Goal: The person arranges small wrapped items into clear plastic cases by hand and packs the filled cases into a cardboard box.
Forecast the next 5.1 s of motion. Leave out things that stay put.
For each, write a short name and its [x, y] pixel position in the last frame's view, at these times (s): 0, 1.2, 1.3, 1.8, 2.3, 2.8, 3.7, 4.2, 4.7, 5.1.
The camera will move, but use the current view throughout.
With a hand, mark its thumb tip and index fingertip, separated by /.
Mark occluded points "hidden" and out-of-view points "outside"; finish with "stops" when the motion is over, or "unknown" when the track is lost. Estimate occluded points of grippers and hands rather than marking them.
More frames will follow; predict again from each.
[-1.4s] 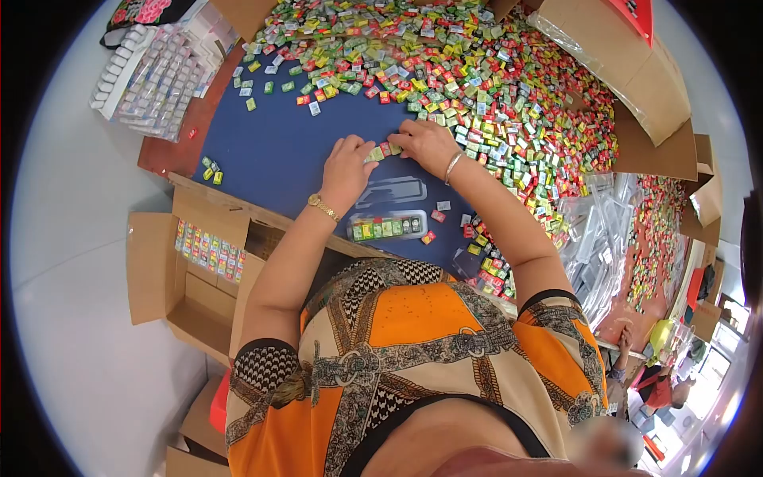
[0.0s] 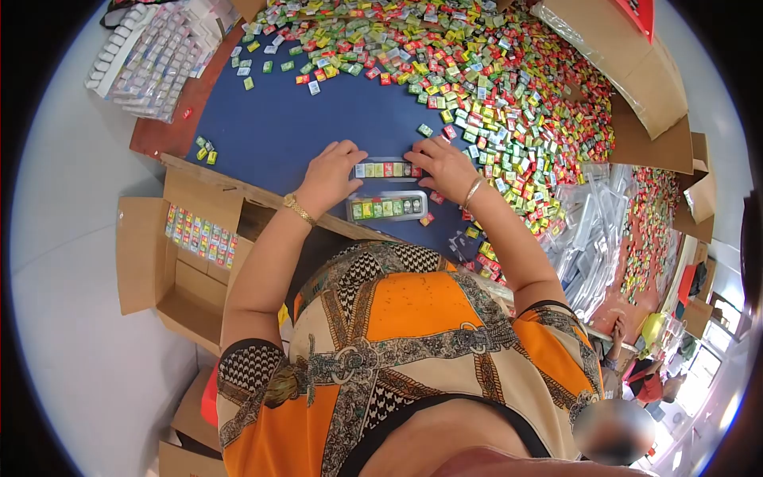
plastic case filled with wrapped candies: [387, 206] [392, 202] [392, 202] [279, 226] [192, 293] [226, 284] [224, 250] stops
left hand: [356, 179]/[362, 155] [375, 204]/[380, 193] [376, 203]/[380, 193] [271, 233]/[261, 221] [204, 305]/[194, 302] [231, 298]/[222, 291] [226, 261]/[218, 253] [230, 262]/[220, 249] [228, 252]/[218, 247] [223, 248]/[221, 244]
right hand: [421, 176]/[409, 156] [412, 207]/[398, 186] [412, 209]/[398, 187] [316, 210]/[282, 182] [256, 161]/[245, 152] stops

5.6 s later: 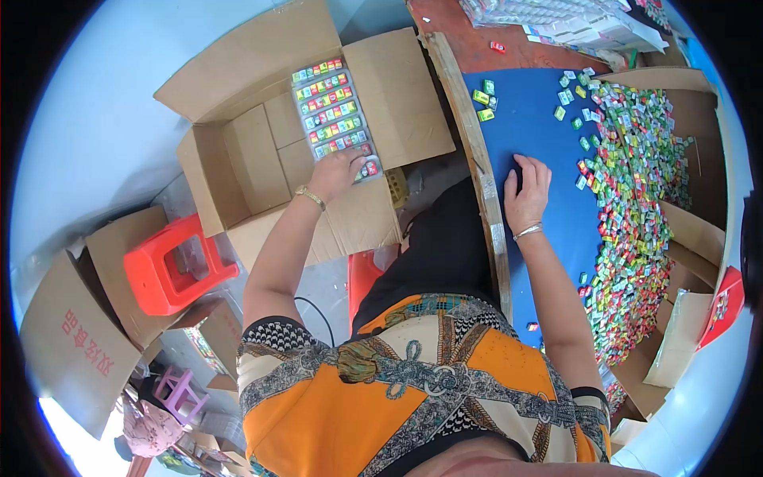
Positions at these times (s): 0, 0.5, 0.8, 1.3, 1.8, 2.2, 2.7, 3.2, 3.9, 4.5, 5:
clear plastic case half: hidden hidden hidden hidden hidden hidden [580, 393] [576, 367] [547, 302] [536, 302] [533, 276]
whitish plastic case tray: hidden hidden hidden hidden hidden hidden [580, 393] [577, 368] [552, 311] [554, 300] [503, 171]
left hand: [363, 163]/[361, 158] [357, 158]/[357, 149] [309, 179]/[347, 161] [624, 473]/[633, 452] [651, 438]/[643, 424] [539, 255]/[549, 245] [535, 252]/[544, 242] [534, 248]/[544, 237] [540, 319]/[549, 301] [541, 316]/[552, 296] [507, 181]/[502, 174]
right hand: [515, 172]/[518, 156] [516, 171]/[519, 157] [536, 186]/[533, 177] [551, 318]/[552, 312] [566, 324]/[569, 319] [548, 307]/[553, 301] [572, 391]/[579, 403] [560, 376]/[569, 380] [532, 338]/[547, 328] [534, 333]/[533, 328] [537, 304]/[543, 303]

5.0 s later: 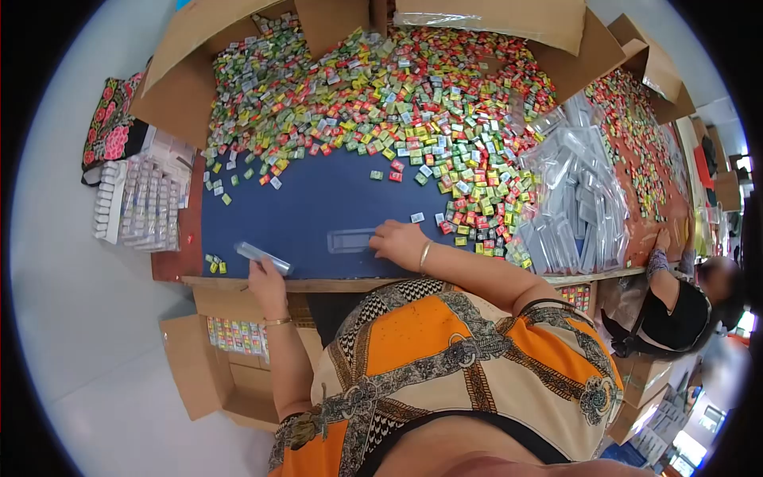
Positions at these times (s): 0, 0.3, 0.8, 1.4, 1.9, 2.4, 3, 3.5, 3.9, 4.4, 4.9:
clear plastic case half: [355, 241] [362, 232] [387, 246] stops
whitish plastic case tray: [262, 258] [260, 251] [273, 243] stops
red wrapped candy: hidden hidden [346, 214] hidden hidden [358, 224] stops
green wrapped candy: hidden hidden hidden hidden hidden hidden hidden [354, 200] [351, 214] [347, 231] [348, 233]
left hand: [266, 259]/[266, 258] [264, 263]/[252, 254] [372, 260]/[374, 240] [361, 222]/[357, 211] [366, 226]/[359, 214] [367, 236]/[353, 223] [372, 231]/[366, 207] [358, 216]/[355, 204] [344, 228]/[341, 215] [355, 240]/[345, 224] [355, 242]/[344, 221]
right hand: [380, 245]/[381, 238] [434, 143]/[432, 121] [399, 198]/[391, 184] [391, 215]/[383, 205] [391, 215]/[378, 203] [388, 218]/[375, 205] [398, 208]/[394, 199] [380, 205]/[373, 195] [396, 199]/[392, 190] [408, 218]/[401, 203] [404, 213]/[395, 198]

